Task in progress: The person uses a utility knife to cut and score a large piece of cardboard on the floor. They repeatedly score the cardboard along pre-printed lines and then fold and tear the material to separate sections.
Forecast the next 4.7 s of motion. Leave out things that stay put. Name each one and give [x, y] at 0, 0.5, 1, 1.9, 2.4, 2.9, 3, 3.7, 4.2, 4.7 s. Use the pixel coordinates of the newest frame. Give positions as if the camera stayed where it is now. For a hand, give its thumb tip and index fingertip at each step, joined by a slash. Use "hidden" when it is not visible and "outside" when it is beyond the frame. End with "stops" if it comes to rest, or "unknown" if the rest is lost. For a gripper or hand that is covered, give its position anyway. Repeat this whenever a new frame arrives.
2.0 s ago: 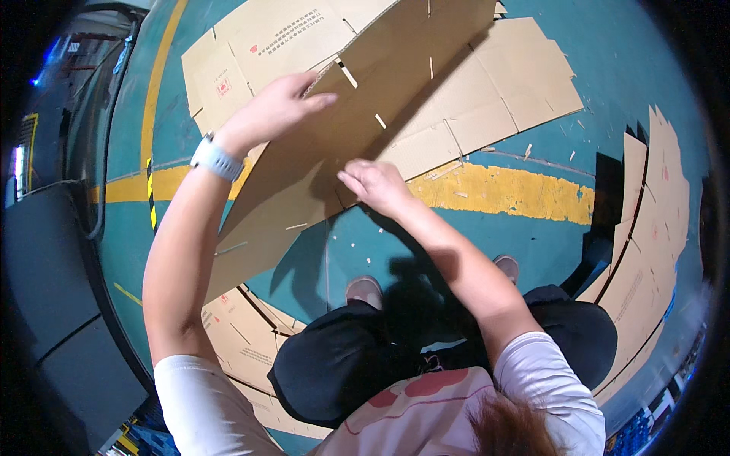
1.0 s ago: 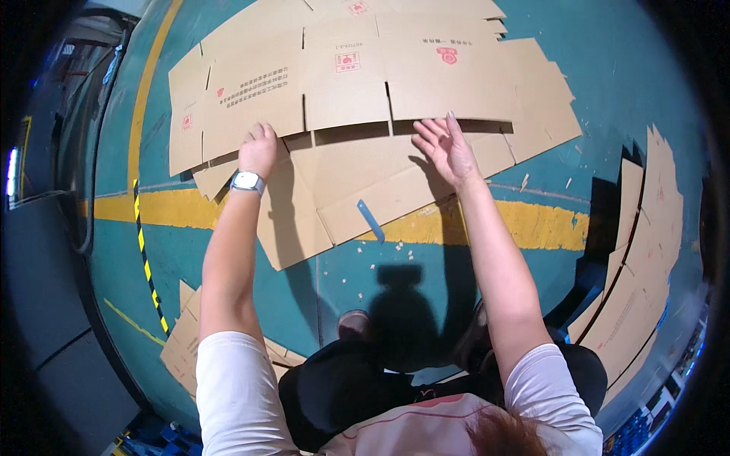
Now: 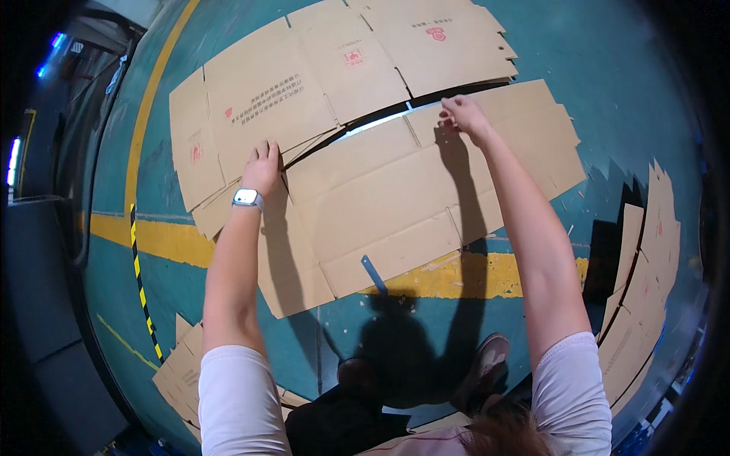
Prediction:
printed flat cardboard box blank: [336, 78] [326, 78] [323, 76] [320, 80] [322, 78] [301, 80] [296, 89] [201, 130] [280, 98] [280, 98]
plain slotted cardboard box blank: [405, 194] [405, 194] [405, 194] [405, 194] [405, 194] [405, 194] [405, 194] [405, 194] [405, 194] [406, 217]
blue-grey utility knife blade: [374, 275] [374, 275] [374, 275] [374, 275] [374, 275] [374, 275] [374, 275] [374, 275] [374, 275] [389, 293]
left hand: [276, 171]/[274, 141] [260, 174]/[253, 147] [253, 160]/[256, 137] [227, 171]/[227, 152] [199, 181]/[203, 186] [188, 170]/[191, 172] [194, 191]/[195, 187] [120, 221]/[132, 210] [326, 214]/[310, 179] [339, 199]/[315, 176]
right hand: [442, 99]/[445, 110] [423, 151]/[422, 152] [426, 155]/[424, 154] [426, 163]/[426, 159] [432, 161]/[431, 157] [425, 154]/[427, 157] [426, 143]/[423, 153] [320, 20]/[322, 50] [390, 278]/[405, 266] [394, 301]/[403, 298]

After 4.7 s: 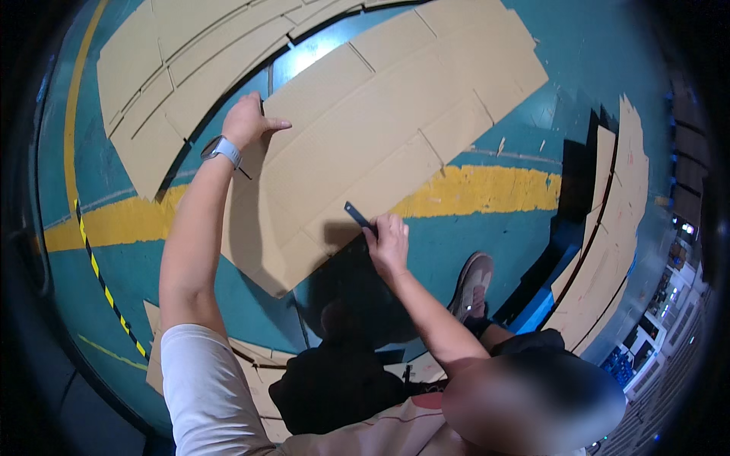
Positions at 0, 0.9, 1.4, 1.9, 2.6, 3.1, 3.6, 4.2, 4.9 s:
plain slotted cardboard box blank: [365, 137] [329, 158] [348, 133] [449, 152] [431, 189] [450, 189] [537, 184] [548, 190] [554, 190]
blue-grey utility knife blade: [362, 220] [410, 183] [421, 156] [475, 201] [515, 216] [510, 219] [587, 188] [610, 169] [611, 175]
left hand: [288, 125]/[258, 105] [252, 138]/[243, 124] [324, 79]/[301, 68] [468, 94]/[457, 65] [451, 146]/[449, 125] [468, 139]/[460, 120] [544, 165]/[546, 152] [555, 178]/[563, 164] [561, 185]/[568, 173]
right hand: [366, 229]/[376, 224] [402, 189]/[408, 193] [410, 156]/[411, 157] [467, 205]/[460, 199] [500, 217]/[494, 218] [493, 218]/[491, 220] [564, 187]/[560, 187] [582, 167]/[589, 168] [594, 161]/[590, 160]

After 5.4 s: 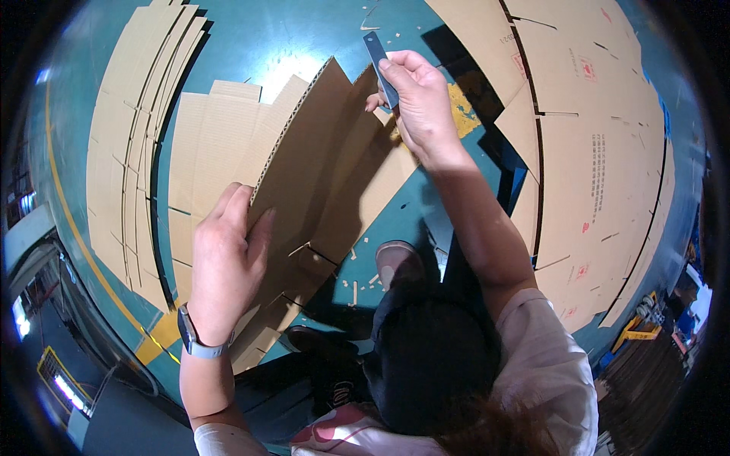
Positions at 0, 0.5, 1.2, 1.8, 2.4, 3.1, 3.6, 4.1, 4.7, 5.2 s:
plain slotted cardboard box blank: [302, 199] [302, 199] [304, 198] [305, 202] [303, 200] [307, 205] [248, 264] [218, 260] [223, 266] [226, 265]
blue-grey utility knife blade: [382, 71] [386, 72] [378, 97] [384, 84] [378, 96] [383, 123] [424, 49] [225, 214] [239, 218] [235, 206]
left hand: [266, 215]/[258, 202] [269, 214]/[260, 202] [269, 215]/[258, 196] [270, 214]/[260, 204] [270, 213]/[259, 198] [272, 211]/[262, 189] [224, 300]/[215, 293] [185, 227]/[178, 217] [190, 233]/[183, 226] [190, 233]/[184, 220]
right hand: [380, 59]/[379, 62] [382, 67]/[379, 52] [375, 91]/[379, 64] [378, 82]/[382, 56] [374, 94]/[379, 62] [378, 124]/[380, 91] [422, 23]/[416, 27] [239, 219]/[220, 213] [260, 228]/[239, 221] [252, 214]/[232, 209]

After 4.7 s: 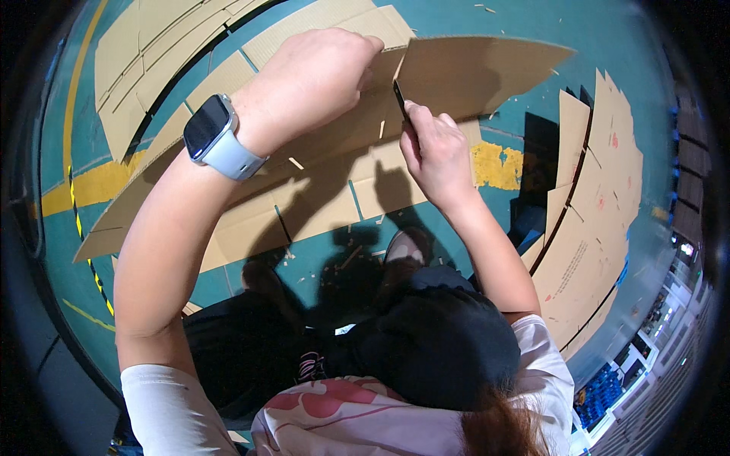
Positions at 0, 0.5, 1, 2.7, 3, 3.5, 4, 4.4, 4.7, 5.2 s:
plain slotted cardboard box blank: [348, 125] [348, 128] [323, 118] [294, 107] [293, 112] [226, 117] [214, 145] [222, 151] [228, 155] [235, 151]
blue-grey utility knife blade: [403, 105] [405, 95] [430, 157] [348, 75] [353, 80] [315, 163] [194, 134] [207, 136] [206, 144] [213, 138]
left hand: [362, 68]/[358, 56] [362, 68]/[363, 54] [287, 113]/[265, 101] [346, 30]/[335, 28] [350, 32]/[339, 31] [154, 140]/[144, 139] [227, 64]/[216, 64] [236, 63]/[233, 60] [233, 59]/[240, 53] [238, 51]/[252, 45]
right hand: [406, 129]/[408, 106] [407, 113]/[408, 94] [432, 178]/[434, 160] [353, 85]/[358, 73] [362, 94]/[365, 83] [351, 176]/[339, 165] [226, 137]/[228, 124] [223, 134]/[229, 123] [230, 147]/[232, 133] [236, 142]/[233, 124]

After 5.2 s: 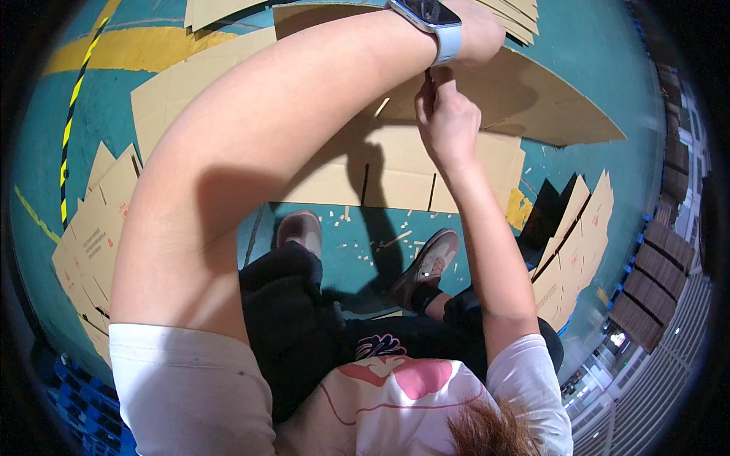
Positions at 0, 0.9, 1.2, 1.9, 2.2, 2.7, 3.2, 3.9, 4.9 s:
plain slotted cardboard box blank: [394, 97] [414, 73] [492, 85] [453, 87] [435, 86] [453, 92] [453, 80] [447, 92] [461, 67]
blue-grey utility knife blade: [430, 80] [415, 158] [410, 179] stops
left hand: [480, 41]/[480, 42] [412, 73]/[384, 71] [389, 59]/[376, 63] [362, 82]/[369, 70] [394, 91]/[396, 76] [396, 97]/[415, 73] [408, 62]/[388, 46] [473, 80]/[465, 71] [409, 66]/[424, 39]
right hand: [419, 93]/[432, 79] [389, 99]/[404, 90] [337, 94]/[364, 81] [358, 91]/[360, 91] [393, 93]/[384, 102] [381, 111]/[390, 111] [448, 92]/[446, 97] [444, 85]/[452, 89] [453, 88]/[459, 90]

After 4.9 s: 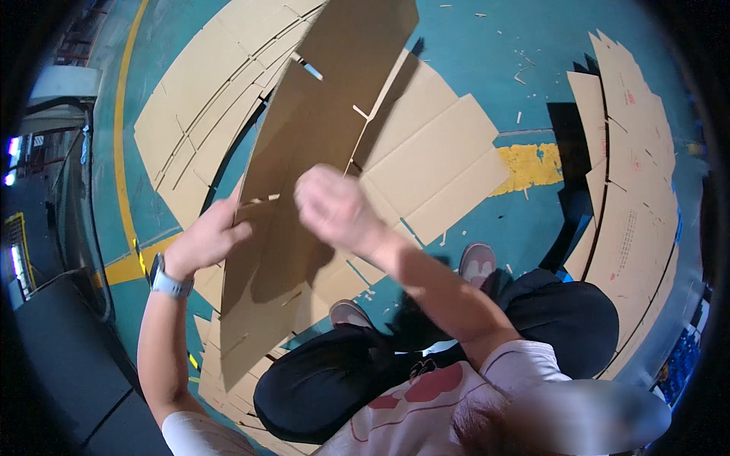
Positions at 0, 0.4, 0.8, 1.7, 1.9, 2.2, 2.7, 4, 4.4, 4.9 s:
plain slotted cardboard box blank: [306, 160] [307, 145] [302, 144] [311, 151] [312, 139] [323, 136] [372, 121] [326, 137] [187, 18] [215, 83]
left hand: [257, 229]/[263, 178] [306, 88]/[307, 97] [302, 95]/[304, 97] [320, 95]/[326, 87] [312, 94]/[319, 88] [288, 113]/[296, 103] [302, 165]/[319, 141] [205, 268]/[207, 257] [97, 171]/[98, 162] [134, 116]/[132, 117]
right hand: [306, 195]/[311, 191] [324, 111]/[336, 97] [325, 115]/[336, 102] [335, 83]/[338, 95] [330, 88]/[337, 91] [352, 121]/[353, 113] [474, 22]/[465, 18] outside outside [367, 65]/[370, 73]

